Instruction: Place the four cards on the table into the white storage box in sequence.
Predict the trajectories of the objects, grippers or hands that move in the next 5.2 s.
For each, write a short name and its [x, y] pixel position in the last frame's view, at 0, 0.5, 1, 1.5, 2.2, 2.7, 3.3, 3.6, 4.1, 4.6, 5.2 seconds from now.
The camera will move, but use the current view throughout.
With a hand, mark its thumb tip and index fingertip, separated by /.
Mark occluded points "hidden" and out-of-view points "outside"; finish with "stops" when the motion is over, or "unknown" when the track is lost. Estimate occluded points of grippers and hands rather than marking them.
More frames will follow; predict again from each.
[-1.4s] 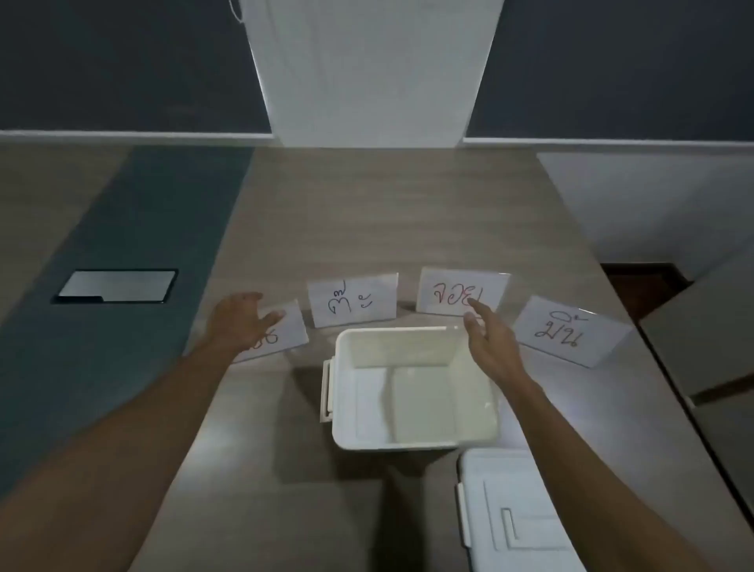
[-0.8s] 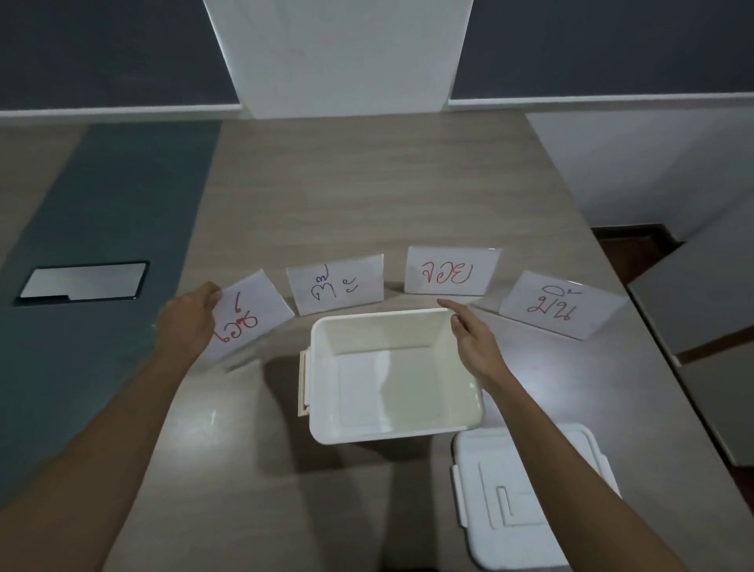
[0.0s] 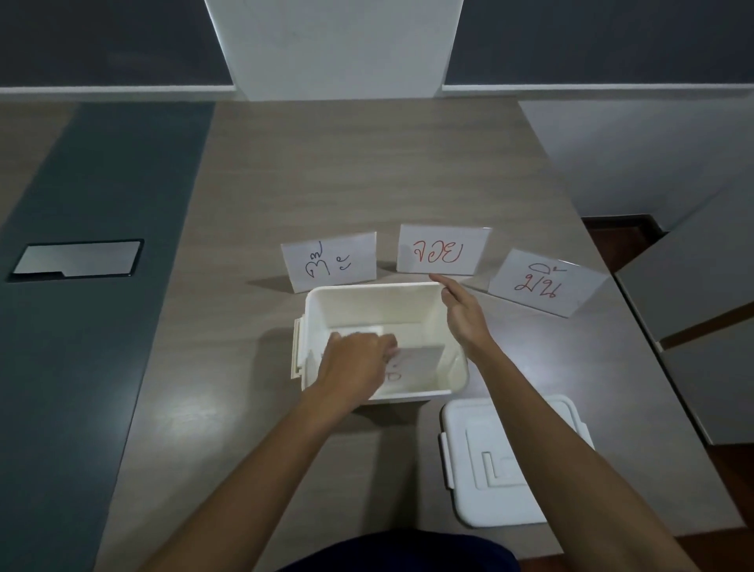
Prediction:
white name card with red writing (เอ…): [403, 367] [382, 396] [382, 396] [382, 396] hidden hidden hidden hidden hidden hidden hidden
white name card with dark blue writing: [330, 261] [330, 261] [337, 262] [392, 303] [385, 367] [385, 367] [385, 367] hidden hidden hidden hidden
white name card with red writing (จอย): [442, 250] [442, 250] [442, 250] [442, 250] [442, 250] [436, 251] [373, 261] [377, 348] [398, 349] stops
white name card with red writing (มิ้น): [545, 282] [545, 282] [545, 282] [545, 282] [545, 282] [545, 282] [545, 282] [545, 282] [545, 282] [538, 276] [456, 215]
left hand: [388, 346]/[389, 348] [389, 287]/[383, 297] [314, 244]/[327, 242] [348, 296]/[375, 279] [340, 323]/[341, 310] [298, 327]/[300, 310] [310, 306]/[314, 294] [309, 306]/[313, 295] [313, 302]/[316, 291] [329, 288]/[333, 278] [330, 286]/[335, 277]
right hand: [446, 293]/[430, 276] [445, 293]/[428, 277] [445, 292]/[429, 275] [444, 293]/[429, 276] [435, 279]/[430, 271] [443, 238]/[439, 228] [400, 244]/[400, 236] [390, 328]/[385, 323] [411, 291]/[408, 293] [535, 278]/[547, 254] [482, 212]/[481, 199]

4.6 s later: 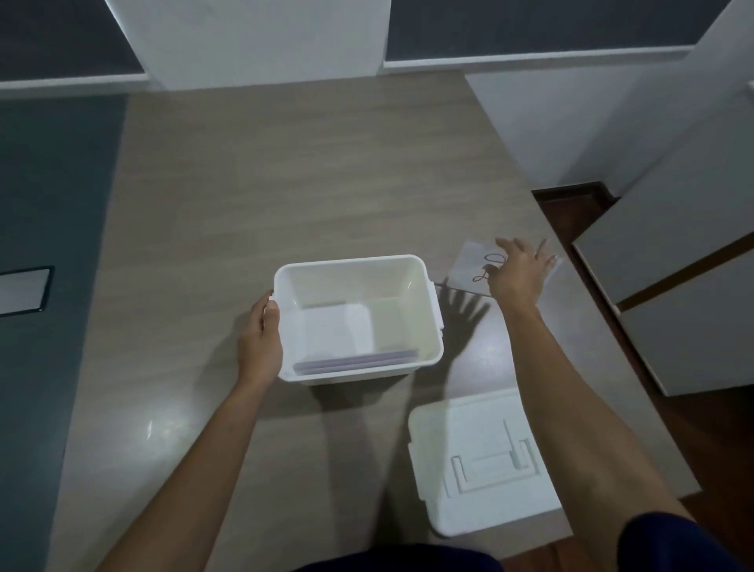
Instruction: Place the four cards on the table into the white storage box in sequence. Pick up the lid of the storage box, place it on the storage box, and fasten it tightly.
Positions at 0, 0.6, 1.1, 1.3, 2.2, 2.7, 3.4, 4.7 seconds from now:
white name card with red writing (มิ้น): [492, 268] [391, 221] [337, 361] [337, 361] [357, 355] [357, 355] hidden hidden
white storage box lid: [490, 460] [490, 460] [490, 460] [490, 460] [498, 469] [511, 462] [360, 314] [329, 293]
left hand: [269, 307]/[274, 293] [270, 305]/[275, 292] [270, 306]/[276, 295] [271, 305]/[276, 294] [428, 466]/[413, 461] [438, 462]/[406, 436] [300, 315]/[253, 294] [282, 301]/[256, 295]
right hand: [490, 269]/[500, 242] [421, 214]/[419, 200] [347, 344]/[340, 357] [342, 336]/[340, 353] [544, 447]/[558, 436] [558, 430]/[567, 418] [414, 293]/[432, 294] [386, 273]/[412, 261]

